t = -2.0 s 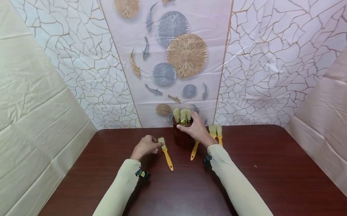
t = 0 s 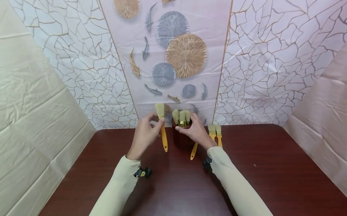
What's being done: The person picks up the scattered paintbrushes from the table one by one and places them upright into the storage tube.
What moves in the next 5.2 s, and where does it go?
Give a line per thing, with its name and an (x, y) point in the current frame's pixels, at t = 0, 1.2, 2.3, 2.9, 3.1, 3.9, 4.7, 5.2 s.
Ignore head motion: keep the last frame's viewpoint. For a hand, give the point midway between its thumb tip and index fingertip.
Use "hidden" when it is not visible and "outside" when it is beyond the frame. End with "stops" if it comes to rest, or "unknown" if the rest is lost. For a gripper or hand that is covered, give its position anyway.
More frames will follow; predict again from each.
small yellow-handled paintbrush: (163, 127) (179, 111) (179, 123) hidden hidden hidden hidden hidden
left hand: (167, 119) (183, 103) (182, 116) (172, 121) (179, 124) (183, 124) stops
right hand: (184, 119) (183, 121) (183, 121) (183, 119) (186, 117) (208, 115) (222, 136) (220, 136)

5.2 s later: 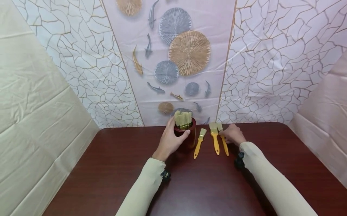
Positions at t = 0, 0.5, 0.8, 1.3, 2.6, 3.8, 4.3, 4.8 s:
small yellow-handled paintbrush: (223, 139) (227, 131) (228, 128) (226, 123) (186, 118) hidden hidden hidden
right hand: (224, 135) (227, 124) (229, 120) (228, 113) (185, 111) (204, 114) (220, 126) (221, 134)

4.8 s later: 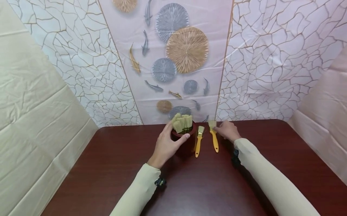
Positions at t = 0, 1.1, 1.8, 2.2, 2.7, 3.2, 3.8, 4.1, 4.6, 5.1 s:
wide yellow-handled paintbrush: (214, 136) (217, 133) (211, 108) (201, 103) (187, 109) (186, 110) (185, 126) (186, 128) (183, 128) (183, 129)
right hand: (220, 132) (218, 129) (212, 98) (201, 93) (188, 100) (185, 102) (187, 119) (188, 122) (187, 125) (201, 119)

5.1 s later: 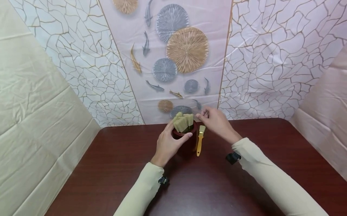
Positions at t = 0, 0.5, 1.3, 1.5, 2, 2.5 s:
small yellow-handled paintbrush: (200, 140) (200, 140) (205, 140) (207, 140) (210, 123) (204, 109)
right hand: (202, 118) (206, 131) (205, 136) (207, 134) (209, 116) (205, 102)

